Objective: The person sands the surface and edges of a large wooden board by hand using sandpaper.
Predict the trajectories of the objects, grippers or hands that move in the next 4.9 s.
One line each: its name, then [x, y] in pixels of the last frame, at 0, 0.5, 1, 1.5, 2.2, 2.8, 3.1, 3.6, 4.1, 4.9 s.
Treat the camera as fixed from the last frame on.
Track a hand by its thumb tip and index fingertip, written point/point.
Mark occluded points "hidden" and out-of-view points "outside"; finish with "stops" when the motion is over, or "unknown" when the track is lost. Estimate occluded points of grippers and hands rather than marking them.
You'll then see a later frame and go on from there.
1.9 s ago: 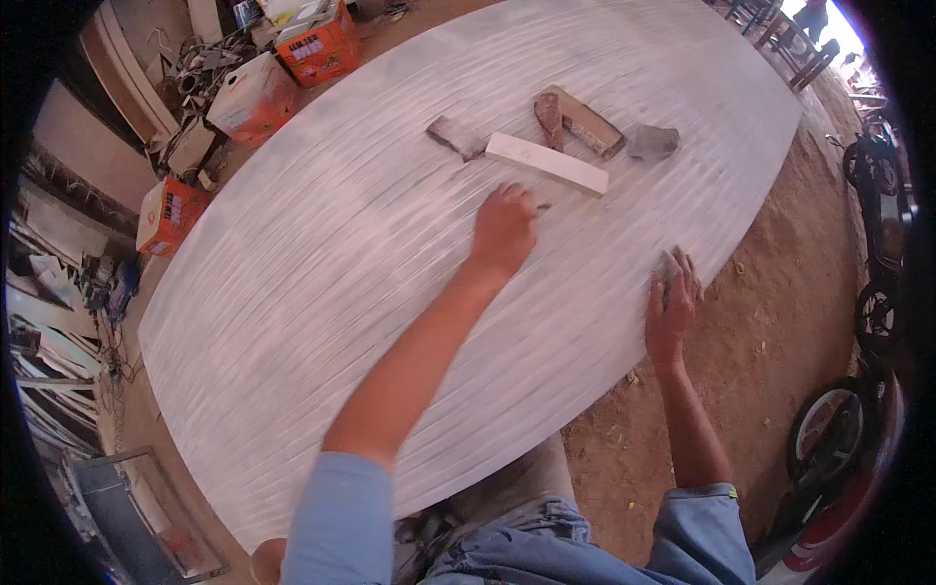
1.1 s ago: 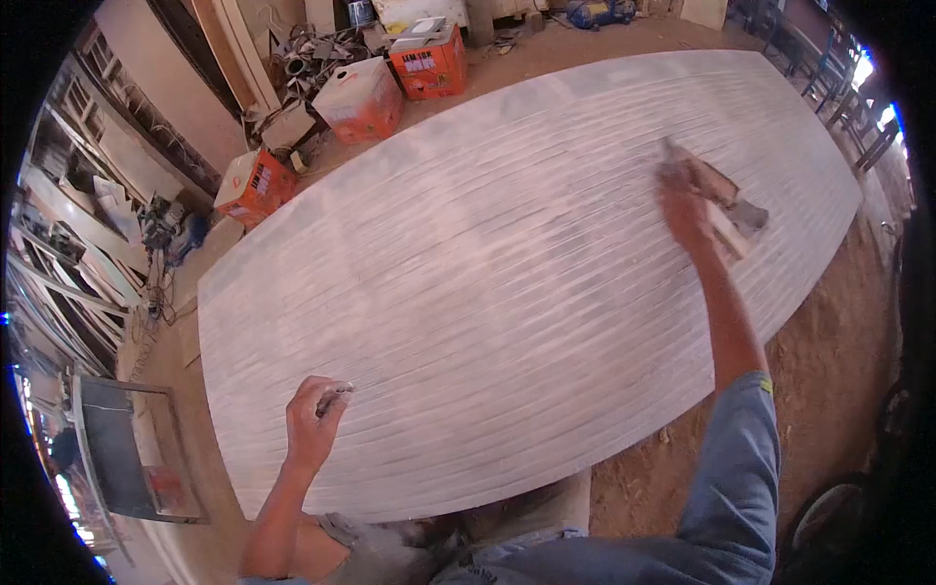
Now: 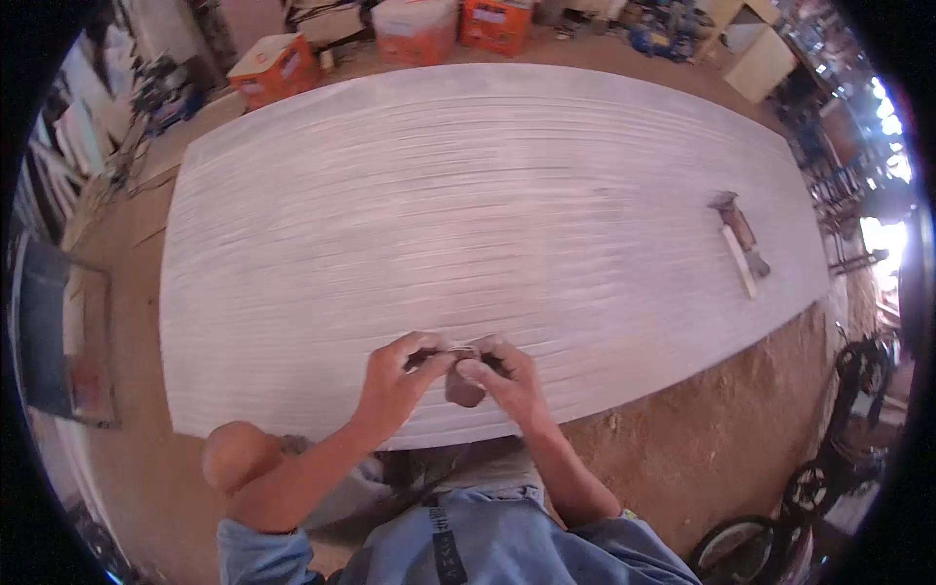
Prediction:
small folded dark sandpaper: [462, 352] [665, 227] [661, 230] [636, 233] [680, 219] [640, 225] [626, 223] [549, 230] [268, 263] [247, 271]
dusty worn sandpaper pad: [465, 383] [374, 286] [308, 251] [307, 249] [307, 249] [307, 249] [303, 247] [193, 297] [176, 323] [167, 323]
left hand: [450, 361]/[450, 348] [392, 297]/[386, 283] [312, 261]/[303, 236] [312, 261]/[303, 239] unknown
right hand: [467, 363]/[468, 353] [663, 234]/[662, 222] [663, 240]/[659, 229] [637, 242]/[631, 234] [675, 230]/[669, 219] [650, 232]/[646, 216] [631, 231]/[626, 219] [553, 239]/[543, 231] [281, 274]/[275, 267] [249, 271]/[250, 270]

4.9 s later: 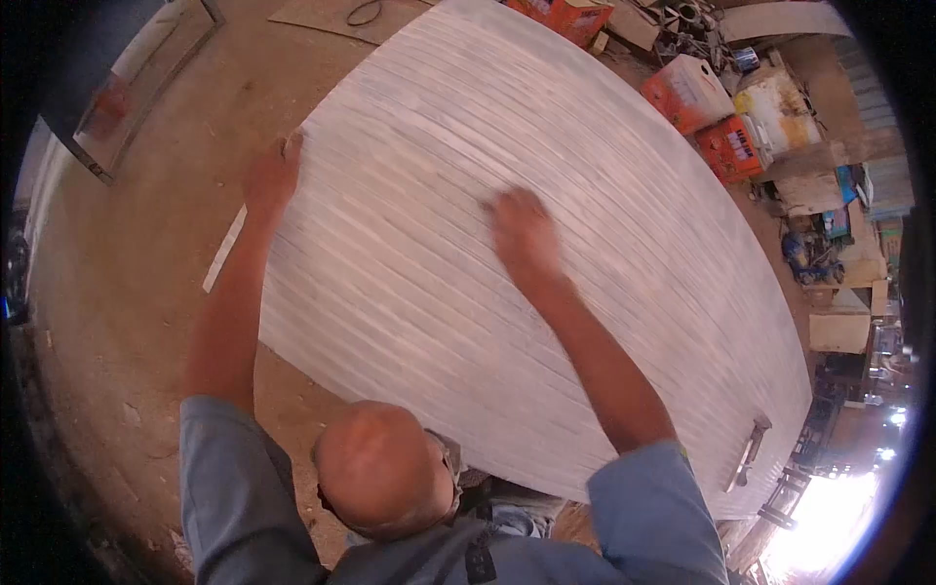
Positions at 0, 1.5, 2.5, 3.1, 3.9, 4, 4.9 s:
small folded dark sandpaper: [491, 208] [350, 120] [652, 333] [532, 215] [347, 105] [322, 89] [452, 158]
right hand: [497, 212]/[497, 211] [351, 125]/[351, 117] [647, 338]/[652, 330] [537, 221]/[538, 217] [351, 106]/[350, 100] [331, 94]/[331, 88] [445, 161]/[454, 158]

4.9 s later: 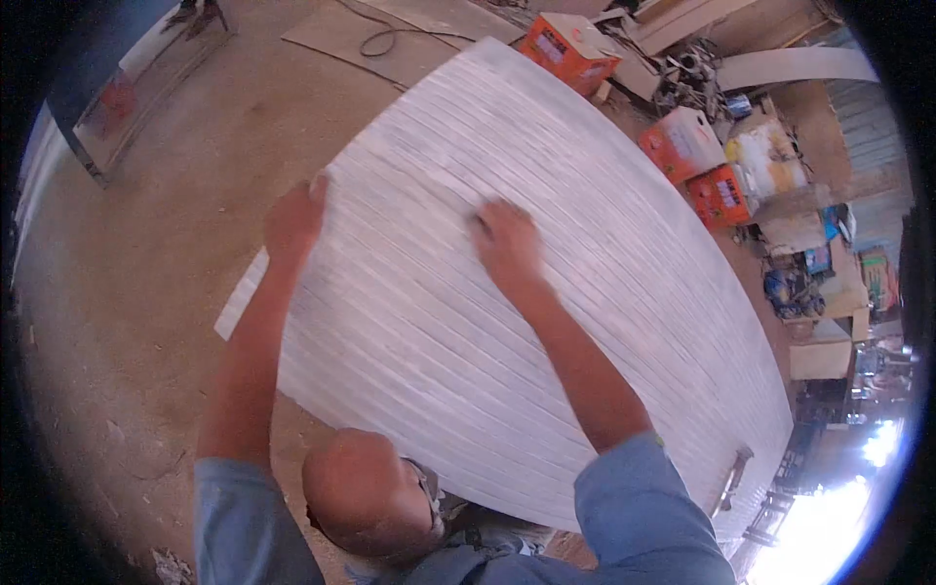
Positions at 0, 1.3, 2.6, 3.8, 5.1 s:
small folded dark sandpaper: [480, 221] [578, 280] [524, 222] [574, 241] [604, 254]
right hand: [473, 224]/[481, 221] [575, 282]/[580, 277] [520, 221]/[524, 215] [570, 244]/[574, 240] [603, 256]/[607, 249]

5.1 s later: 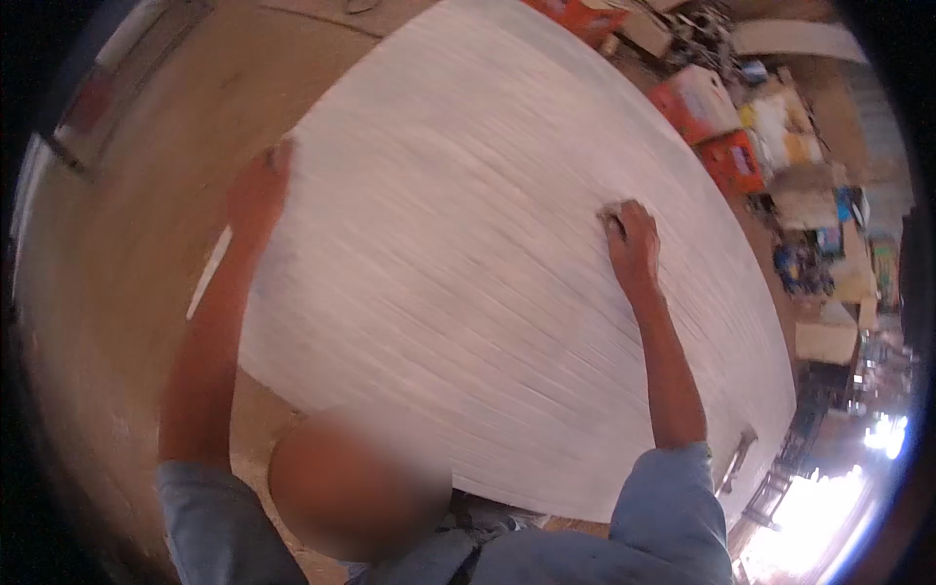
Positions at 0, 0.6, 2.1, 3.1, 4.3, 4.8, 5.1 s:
small folded dark sandpaper: [611, 219] [437, 90] [580, 172] [402, 37] [496, 76] [651, 215] [744, 344]
dusty worn sandpaper pad: [282, 154] [285, 156] [281, 153] [277, 159] [277, 154] [274, 153] [521, 236]
left hand: [287, 143]/[272, 158] [288, 149]/[272, 166] [287, 147]/[270, 159] [284, 149]/[270, 170] [286, 145]/[269, 156] [285, 146]/[272, 148] [520, 257]/[523, 214]
right hand: [610, 222]/[615, 214] [435, 90]/[438, 86] [575, 171]/[579, 168] [403, 42]/[403, 38] [494, 79]/[493, 69] [648, 216]/[647, 212] [738, 345]/[743, 337]

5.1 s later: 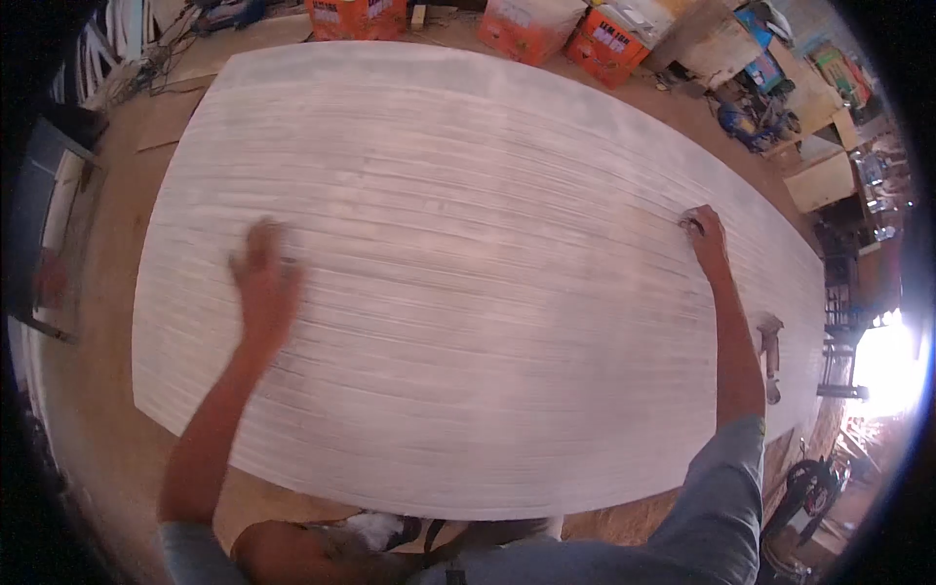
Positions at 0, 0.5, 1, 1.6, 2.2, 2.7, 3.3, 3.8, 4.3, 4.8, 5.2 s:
small folded dark sandpaper: [690, 221] [591, 175] [659, 200] [644, 191] [402, 120] [695, 214] [366, 102] [663, 184] [578, 137] [445, 101] [724, 209]
dusty worn sandpaper pad: [281, 246] [347, 220] [364, 227] [361, 227] [370, 225] [369, 225] [363, 226] [368, 227] [370, 222] [369, 226] [379, 222]
left hand: [291, 264]/[271, 226] [360, 237]/[347, 200] [383, 238]/[356, 202] [379, 239]/[358, 202] [393, 236]/[364, 200] [388, 236]/[363, 199] [385, 237]/[359, 198] [385, 238]/[365, 200] [389, 234]/[365, 197] [385, 237]/[366, 198] [395, 234]/[373, 199]
right hand: [683, 225]/[684, 213] [594, 187]/[588, 185] [661, 207]/[659, 192] [645, 194]/[643, 184] [410, 130]/[403, 125] [692, 218]/[691, 207] [376, 110]/[369, 107] [660, 189]/[659, 181] [579, 142]/[576, 137] [456, 108]/[448, 106] [716, 209]/[715, 204]

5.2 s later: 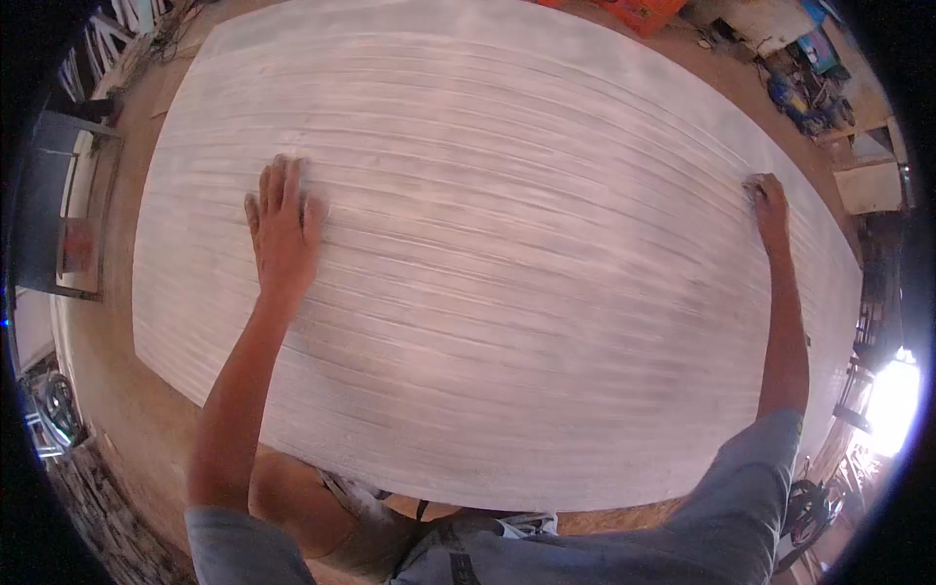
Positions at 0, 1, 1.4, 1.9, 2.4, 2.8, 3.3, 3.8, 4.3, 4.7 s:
small folded dark sandpaper: [755, 186] [672, 134] [651, 106] [295, 44] [768, 188] [348, 41] [552, 54] [600, 70] [379, 27] [750, 160]
right hand: [744, 184]/[743, 177] [667, 137]/[668, 128] [656, 111]/[654, 98] [303, 45]/[297, 46] [765, 190]/[763, 179] [357, 40]/[356, 41] [551, 58]/[546, 49] [593, 75]/[595, 67] [385, 30]/[383, 30] [744, 160]/[742, 152]

